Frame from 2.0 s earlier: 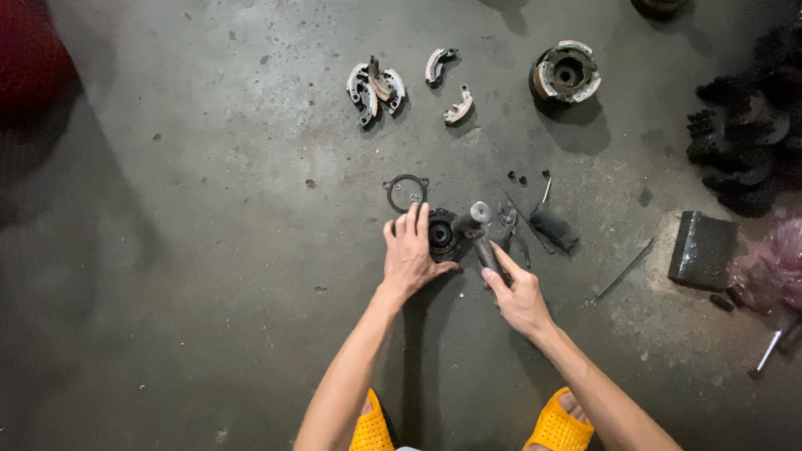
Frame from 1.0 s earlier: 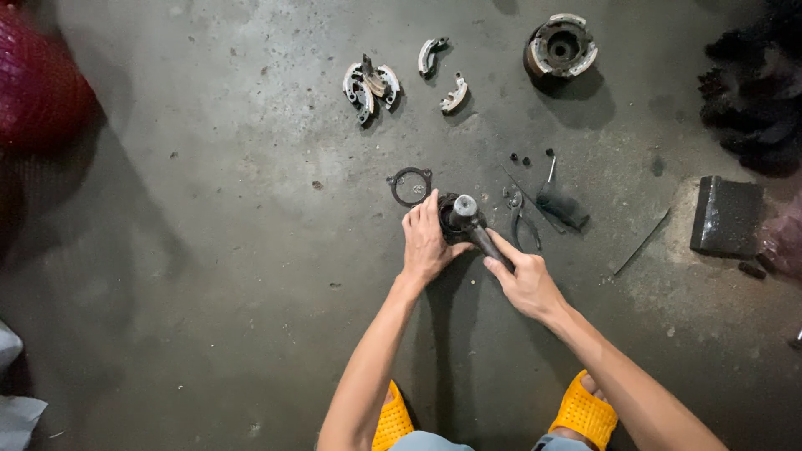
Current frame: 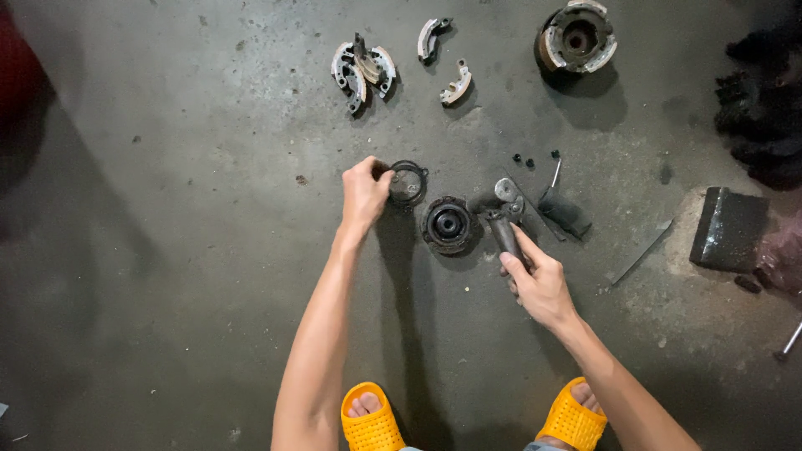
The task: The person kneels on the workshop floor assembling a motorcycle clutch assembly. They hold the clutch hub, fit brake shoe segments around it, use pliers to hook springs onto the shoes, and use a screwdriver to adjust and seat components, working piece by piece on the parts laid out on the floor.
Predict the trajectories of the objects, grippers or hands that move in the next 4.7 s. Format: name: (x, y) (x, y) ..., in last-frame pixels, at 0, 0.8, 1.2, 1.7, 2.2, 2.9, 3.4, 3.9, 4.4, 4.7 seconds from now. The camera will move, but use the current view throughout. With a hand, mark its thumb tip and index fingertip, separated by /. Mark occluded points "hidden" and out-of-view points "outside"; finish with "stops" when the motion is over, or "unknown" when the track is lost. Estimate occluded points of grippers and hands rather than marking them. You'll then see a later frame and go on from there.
metal hammer: (504, 229) (488, 242) (487, 246) (502, 239) (501, 241) (479, 245) (472, 246) (490, 240) (510, 238) (497, 243)
dark round clutch hub: (447, 225) (456, 224) (459, 226) (451, 227) (441, 233) (448, 221) (446, 230) (467, 230) (460, 223) (453, 220)
flat dark washer ring: (447, 224) hidden hidden (448, 225) (397, 182) (394, 190) stops
left hand: (394, 171)/(390, 167) (476, 251)/(438, 194) (475, 253)/(444, 194) (454, 220)/(437, 184) (374, 167)/(368, 164) (471, 239)/(426, 190) (464, 251)/(428, 197) (480, 251)/(449, 187) (458, 268)/(454, 184) (463, 246)/(437, 193)
right hand: (503, 259)/(508, 224) (492, 272)/(497, 231) (493, 273)/(498, 235) (503, 269)/(511, 229) (500, 270)/(505, 235) (485, 267)/(491, 228) (480, 271)/(482, 233) (494, 266)/(499, 230) (508, 267)/(511, 229) (499, 271)/(506, 235)

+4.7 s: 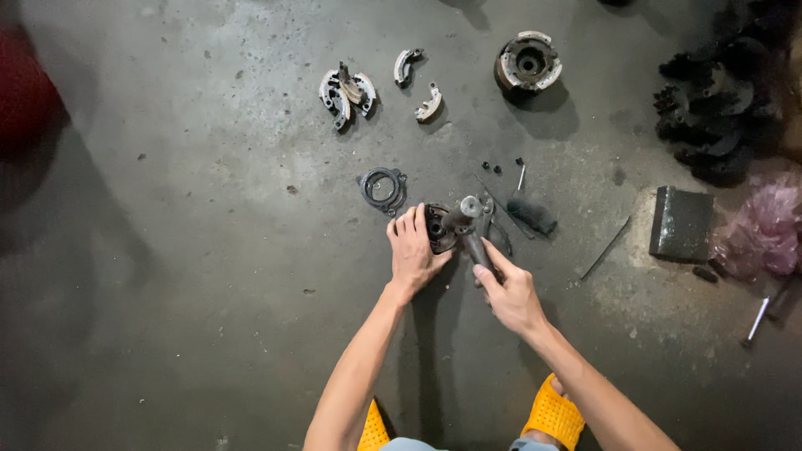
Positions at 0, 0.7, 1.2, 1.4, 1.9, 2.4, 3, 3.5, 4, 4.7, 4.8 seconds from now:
metal hammer: (474, 243) (560, 171) (572, 197) stops
dark round clutch hub: (436, 228) (437, 241) (435, 243) (430, 242) (438, 250) (431, 246) (436, 250) stops
dark worn clutch shoe: hidden hidden hidden hidden (414, 237) (380, 236) (346, 254) stops
dark worn clutch shoe: hidden hidden hidden hidden hidden (416, 216) (414, 223) (416, 222) (406, 207) (395, 248) hidden
left hand: (448, 255)/(420, 205) (426, 252)/(395, 215) (409, 259)/(392, 232) (412, 258)/(404, 245) (411, 235)/(422, 228) (382, 244)/(376, 238) (392, 238)/(388, 220) (412, 231)/(414, 221) (406, 222)/(408, 219) (396, 252)/(385, 238) (416, 248)/(417, 213)
right hand: (478, 270)/(483, 238) (556, 202)/(572, 175) (453, 234)/(440, 219) (443, 243)/(443, 220) (443, 222)/(428, 216) (454, 204)/(451, 207) (429, 222)/(428, 202) (427, 230)/(425, 207) (444, 217)/(414, 233) (445, 230)/(444, 224) (438, 240)/(435, 226)

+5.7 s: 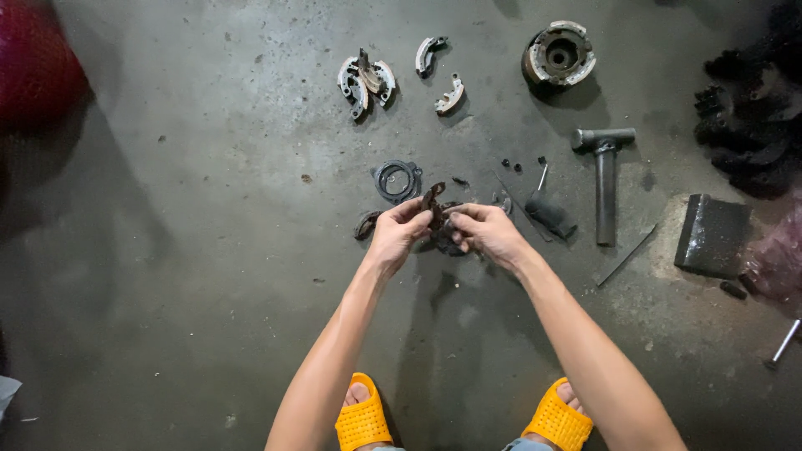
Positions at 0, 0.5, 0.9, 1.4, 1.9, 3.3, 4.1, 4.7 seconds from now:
dark worn clutch shoe: (434, 204) (410, 221) (413, 218) (409, 218) (414, 220) (409, 211) (421, 215) (410, 219)
thin metal rod: (521, 207) (520, 198) (518, 192) (517, 184) (482, 232) (528, 198) (509, 211) (494, 221)
left hand: (426, 213)/(430, 199) (408, 220)/(410, 207) (408, 220)/(418, 211) (405, 216)/(414, 204) (411, 218)/(416, 201) (414, 223)/(410, 206) (426, 227)/(420, 214) (413, 219)/(419, 204)
right hand: (456, 216)/(446, 215) (499, 184)/(500, 182) (508, 201)/(518, 193) (512, 194)/(525, 188) (450, 232)/(446, 220) (494, 187)/(492, 177) (439, 214)/(438, 214) (466, 215)/(463, 205)

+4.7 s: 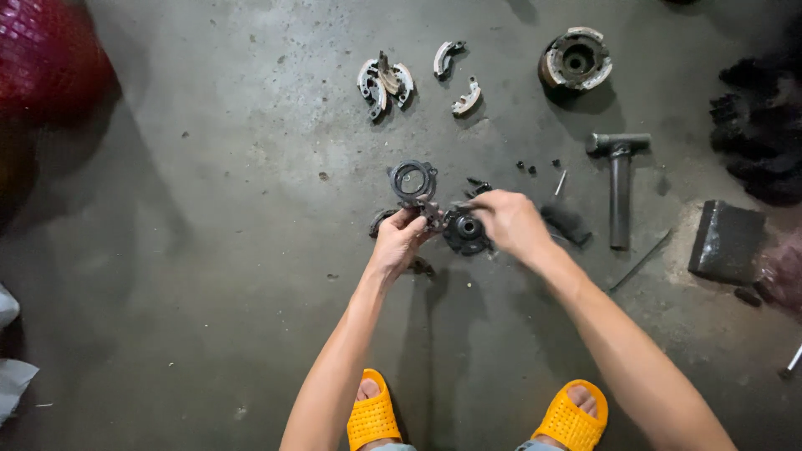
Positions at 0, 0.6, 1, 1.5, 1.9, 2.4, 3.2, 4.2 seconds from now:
dark worn clutch shoe: (378, 222) (378, 222) (385, 215) (392, 208) (399, 201) (415, 216) (384, 221) hidden
dark worn clutch shoe: (420, 267) (420, 267) (420, 267) (420, 267) (420, 267) (420, 267) (420, 267) (420, 249)
dark worn clutch shoe: (421, 215) (439, 228) (393, 217) (365, 196) (352, 208) (352, 208) (352, 208) hidden
thin metal rod: (504, 218) (509, 234) (521, 227) (533, 220) (481, 214) (490, 221) hidden hidden
left hand: (424, 217)/(430, 203) (435, 240)/(436, 221) (392, 222)/(387, 206) (384, 213)/(375, 204) (395, 205)/(406, 198) (414, 218)/(422, 206) (389, 227)/(389, 214) (400, 248)/(417, 231)
right hand: (476, 213)/(474, 203) (440, 252)/(460, 234) (487, 201)/(496, 196) (492, 205)/(493, 199) (445, 218)/(440, 206) (447, 226)/(448, 219) (499, 195)/(500, 191) (466, 222)/(469, 216)

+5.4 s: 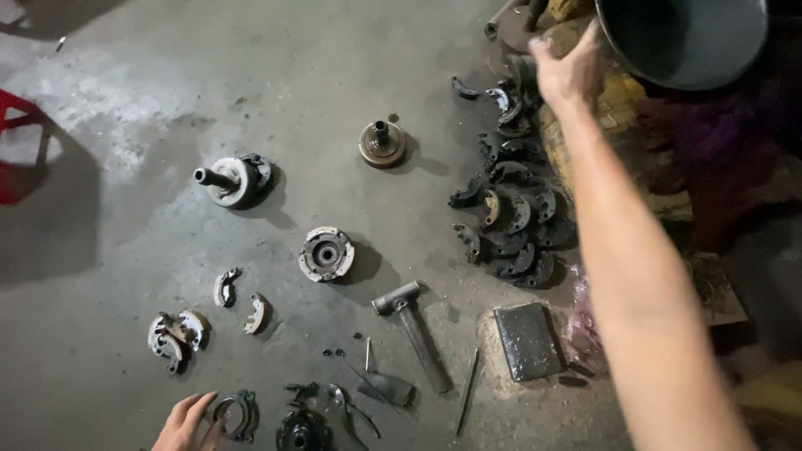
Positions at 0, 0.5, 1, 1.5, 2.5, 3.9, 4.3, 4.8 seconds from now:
silver curved clutch shoe: (256, 313) (256, 313) (256, 313) (269, 279) (306, 429) outside stops
silver curved clutch shoe: (178, 332) (178, 332) (178, 332) (178, 332) (178, 332) (162, 287) (157, 329) outside
left hand: (223, 417)/(214, 389) (287, 398)/(288, 363) (225, 437)/(220, 412) (243, 428)/(238, 411) (287, 416)/(286, 409) (206, 295)/(199, 279) (197, 337)/(180, 319) (292, 450)/(287, 431)
right hand: (536, 47)/(599, 22) (297, 357)/(289, 346) (305, 311)/(317, 299) (276, 286)/(290, 258) (319, 434)/(311, 404) (308, 445)/(306, 432) (288, 378)/(281, 375) (312, 391)/(316, 367)

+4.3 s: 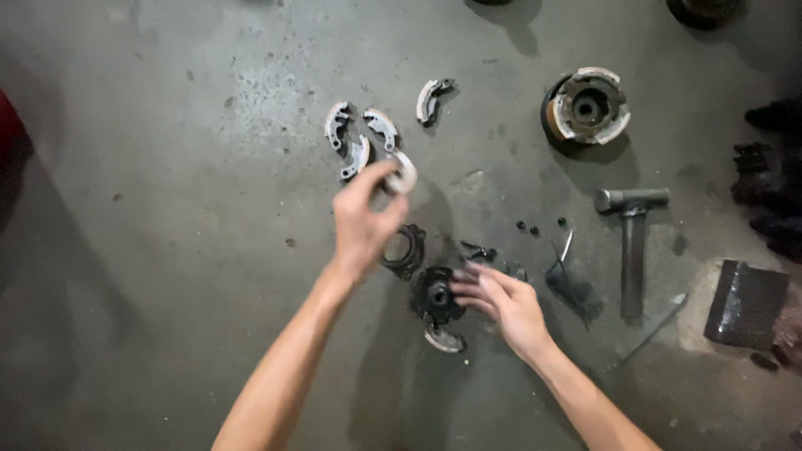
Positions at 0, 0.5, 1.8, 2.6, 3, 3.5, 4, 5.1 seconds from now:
silver curved clutch shoe: (402, 173) (461, 350) (401, 314) (374, 307) stops
silver curved clutch shoe: (430, 99) (430, 99) (430, 99) (453, 271) (475, 328) (436, 307) (448, 320) (459, 335)
dark pliers: (526, 300) (526, 300) (526, 300) (526, 300) (526, 300) (526, 300) (513, 278) (510, 370)
screwdriver with thick black handle: (573, 288) (573, 288) (573, 288) (573, 288) (573, 288) (559, 271) (594, 284) (594, 284)
left hand: (405, 194)/(395, 166) (459, 345)/(464, 327) (407, 311)/(400, 308) (423, 286)/(426, 265) (452, 290)/(461, 272) (418, 293)/(425, 281) (432, 310)/(439, 285) (447, 315)/(458, 288)
right hand: (484, 276)/(465, 267) (493, 296)/(499, 271) (455, 139)/(473, 114) (479, 279)/(461, 254) (485, 339)/(482, 306) (540, 276)/(560, 244) (499, 272)/(519, 262) (516, 328)/(510, 316)

